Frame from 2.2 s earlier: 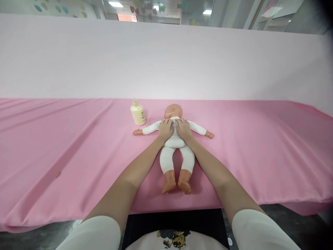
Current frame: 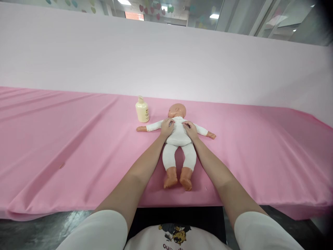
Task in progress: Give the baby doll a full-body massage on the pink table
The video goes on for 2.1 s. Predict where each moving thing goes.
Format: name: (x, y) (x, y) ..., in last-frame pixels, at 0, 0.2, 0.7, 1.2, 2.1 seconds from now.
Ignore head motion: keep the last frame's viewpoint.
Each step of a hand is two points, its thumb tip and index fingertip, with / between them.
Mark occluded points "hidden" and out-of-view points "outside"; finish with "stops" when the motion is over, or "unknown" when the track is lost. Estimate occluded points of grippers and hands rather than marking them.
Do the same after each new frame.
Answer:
left hand: (172, 123)/(174, 123) (172, 124)/(175, 124) (176, 139)/(174, 137) (173, 134)/(174, 134) (169, 130)/(171, 127)
right hand: (183, 123)/(182, 124) (183, 125)/(181, 124) (183, 137)/(183, 135) (183, 134)/(183, 134) (185, 131)/(183, 128)

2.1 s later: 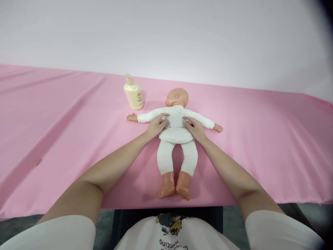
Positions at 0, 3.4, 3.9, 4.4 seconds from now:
baby doll in white outfit: (177, 129) (209, 166) hidden hidden

